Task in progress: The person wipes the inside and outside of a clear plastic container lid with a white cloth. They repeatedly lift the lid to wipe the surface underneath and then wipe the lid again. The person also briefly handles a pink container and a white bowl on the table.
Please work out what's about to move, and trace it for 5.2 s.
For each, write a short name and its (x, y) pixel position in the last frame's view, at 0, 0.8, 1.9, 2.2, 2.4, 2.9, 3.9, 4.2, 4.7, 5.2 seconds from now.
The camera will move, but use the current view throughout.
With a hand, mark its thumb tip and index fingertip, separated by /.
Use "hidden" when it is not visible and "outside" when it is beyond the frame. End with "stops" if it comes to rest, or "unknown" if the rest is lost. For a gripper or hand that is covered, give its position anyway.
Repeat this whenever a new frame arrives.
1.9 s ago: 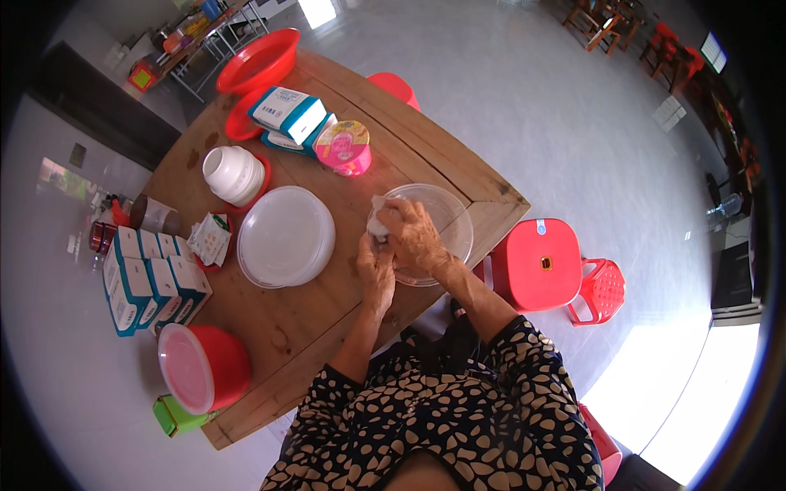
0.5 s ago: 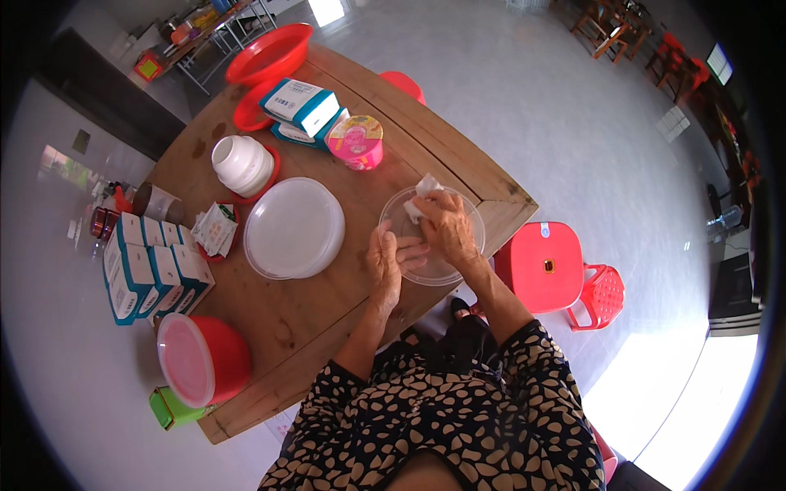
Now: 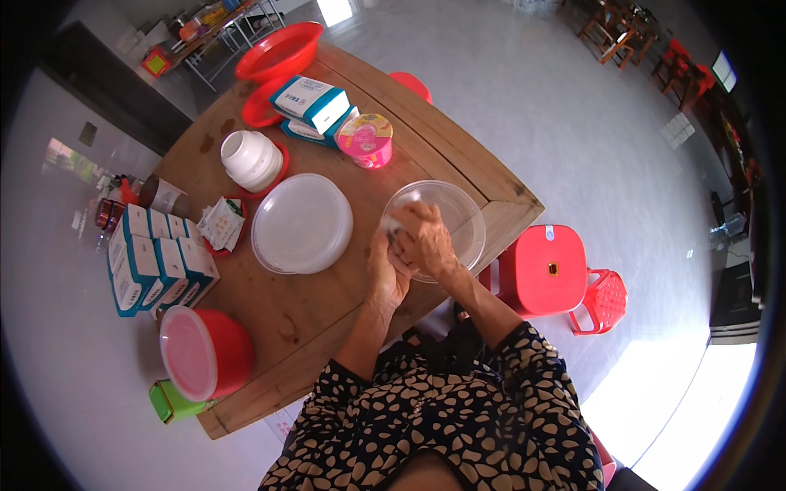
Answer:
crumpled white wiping cloth: (394, 221) (409, 239) (401, 234) (443, 257) (469, 221) (421, 256) (468, 222) (452, 197) (409, 194) (387, 220)
left hand: (377, 228)/(393, 214) (388, 227)/(394, 213) (382, 228)/(390, 212) (391, 231)/(389, 216) (392, 231)/(389, 215) (388, 232)/(384, 216) (394, 230)/(386, 220) (396, 232)/(389, 220) (397, 231)/(393, 217) (363, 227)/(390, 215)
right hand: (401, 233)/(393, 213) (420, 270)/(402, 256) (405, 265)/(392, 254) (455, 275)/(444, 270) (471, 246)/(471, 241) (426, 287)/(414, 269) (466, 243)/(466, 232) (448, 212)/(446, 200) (404, 219)/(394, 204) (389, 243)/(380, 216)

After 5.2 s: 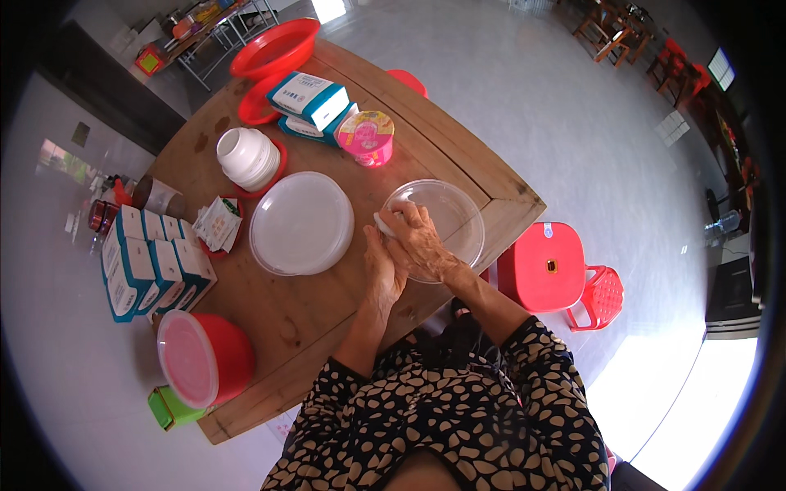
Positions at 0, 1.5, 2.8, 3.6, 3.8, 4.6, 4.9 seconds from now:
clear round plastic lid: (432, 231) (435, 235) (437, 235) (431, 210) (434, 211) (430, 226) (420, 225)
crumpled white wiping cloth: (388, 220) (411, 246) (434, 267) (438, 232) (420, 204) (410, 206) (453, 177)
left hand: (364, 227)/(391, 213) (378, 229)/(392, 217) (388, 226)/(396, 216) (429, 245)/(421, 227) (427, 256)/(414, 226) (418, 261)/(407, 234) (420, 260)/(389, 206)
right hand: (390, 242)/(382, 215) (419, 277)/(403, 257) (444, 284)/(432, 266) (436, 250)/(441, 217) (410, 252)/(405, 221) (403, 250)/(398, 214) (441, 198)/(450, 167)

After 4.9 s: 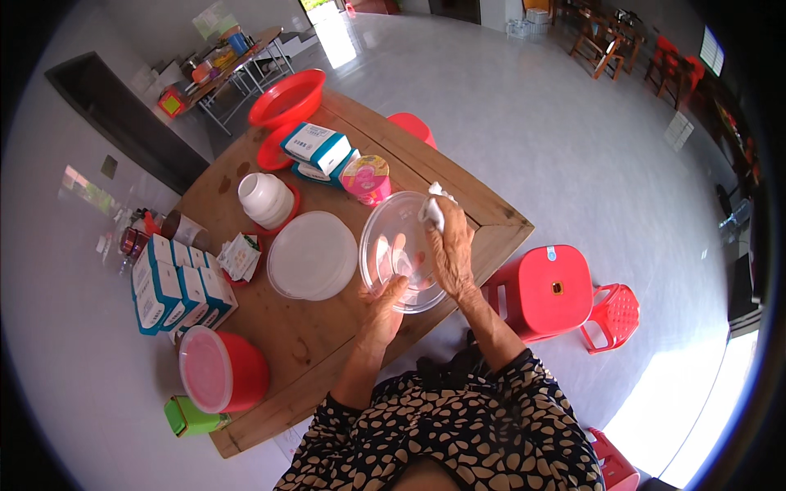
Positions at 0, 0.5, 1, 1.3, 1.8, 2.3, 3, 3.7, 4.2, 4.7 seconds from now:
clear round plastic lid: (407, 252) (408, 252) (416, 254) (417, 261) (415, 266) (411, 271) (407, 252) (405, 255) (412, 272) (415, 261)
crumpled white wiping cloth: (435, 207) (400, 227) (373, 258) (386, 245) (392, 247) (423, 226) (389, 253) (373, 268) (433, 217) (385, 258)
left hand: (407, 281)/(381, 237) (378, 268)/(376, 240) (399, 285)/(397, 263) (414, 295)/(403, 269) (413, 298)/(401, 266) (409, 304)/(396, 263) (404, 286)/(387, 253) (400, 292)/(382, 264) (412, 304)/(396, 262) (403, 289)/(387, 253)
right hand: (425, 227)/(432, 199) (397, 253)/(397, 215) (378, 297)/(364, 263) (391, 266)/(383, 235) (396, 269)/(392, 238) (419, 246)/(418, 217) (388, 271)/(390, 245) (375, 279)/(371, 252) (419, 225)/(420, 212) (379, 275)/(378, 247)

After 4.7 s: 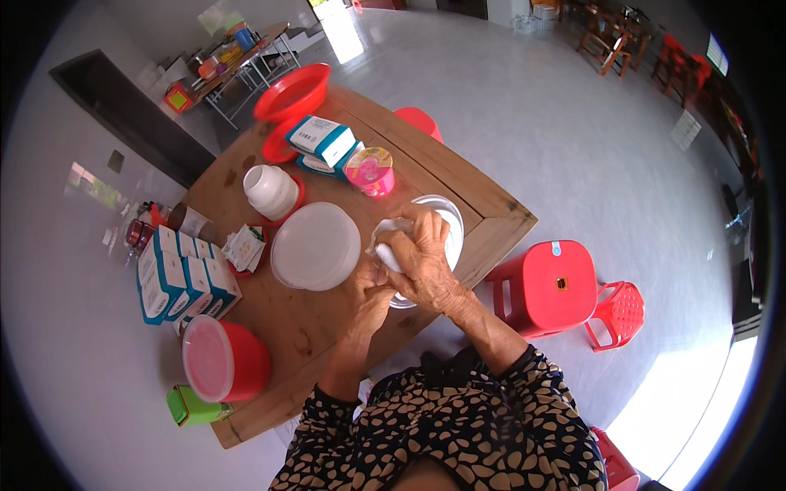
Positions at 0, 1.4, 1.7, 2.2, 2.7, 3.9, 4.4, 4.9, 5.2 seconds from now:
clear round plastic lid: (419, 252) (407, 253) (406, 252) (406, 254) (403, 256) (415, 262) (419, 263) stops
crumpled white wiping cloth: (388, 247) (435, 206) (429, 213) (443, 213) (421, 214) (436, 248) (437, 286) (432, 260) (435, 270)
right hand: (382, 264)/(381, 236) (436, 213)/(439, 197) (425, 220)/(425, 202) (444, 220)/(438, 205) (425, 224)/(420, 206) (438, 269)/(443, 230) (438, 304)/(437, 268) (442, 281)/(427, 256) (444, 283)/(429, 259)

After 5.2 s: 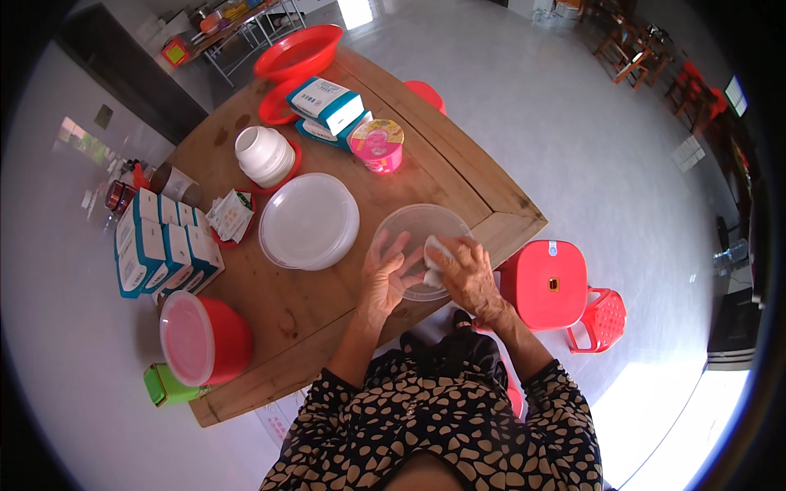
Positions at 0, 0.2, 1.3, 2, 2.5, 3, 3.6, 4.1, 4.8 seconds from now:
clear round plastic lid: (422, 252) (422, 252) (427, 255) (425, 259) (425, 255) (425, 247) (423, 243) (429, 247) (431, 237)
crumpled white wiping cloth: (436, 260) (439, 224) (393, 217) (406, 220) (465, 266) (454, 280) (406, 286) (380, 238) (404, 273)
left hand: (401, 255)/(386, 231) (402, 255)/(382, 230) (372, 241)/(390, 224) (385, 243)/(394, 227) (381, 244)/(389, 226) (377, 243)/(385, 224) (369, 242)/(382, 222) (368, 241)/(394, 224) (383, 244)/(392, 222)
right hand: (443, 274)/(433, 248) (448, 235)/(437, 211) (402, 227)/(389, 204) (416, 215)/(405, 196) (472, 273)/(482, 244) (463, 290)/(464, 265) (417, 303)/(396, 284) (391, 242)/(378, 226) (418, 283)/(401, 264)

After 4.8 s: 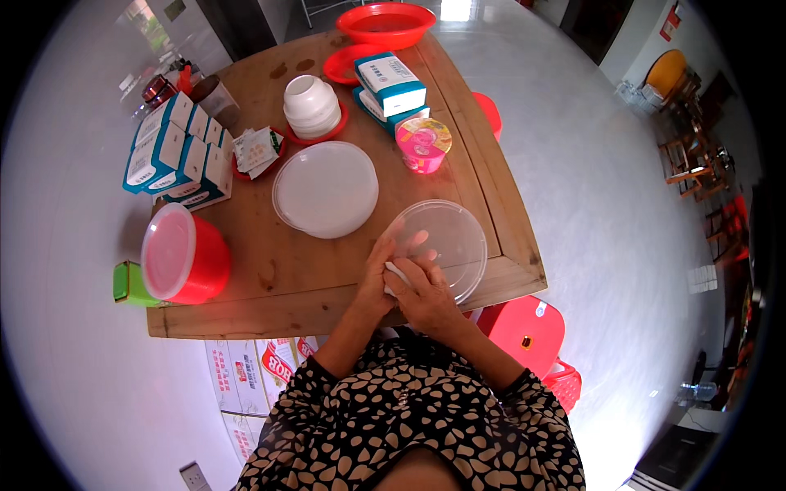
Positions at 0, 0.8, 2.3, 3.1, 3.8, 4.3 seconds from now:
clear round plastic lid: (435, 252) (441, 219) (172, 251) stops
crumpled white wiping cloth: (395, 276) (481, 255) (486, 259) stops
clear round plastic lid: (324, 189) (324, 189) (324, 189) (324, 189) (330, 190) (366, 195)
stack of translucent plastic lids: (325, 190) (325, 190) (325, 190) (325, 190) (332, 191) (366, 197)
left hand: (388, 239)/(405, 222) (398, 223)/(396, 199) (184, 312)/(173, 297) (171, 303)/(162, 292) (294, 208)/(285, 186) (328, 213)/(315, 187)
right hand: (405, 289)/(396, 266) (481, 250)/(485, 227) (207, 198)/(204, 192) (205, 210)/(202, 197) (380, 186)/(389, 176) (412, 208)/(426, 187)

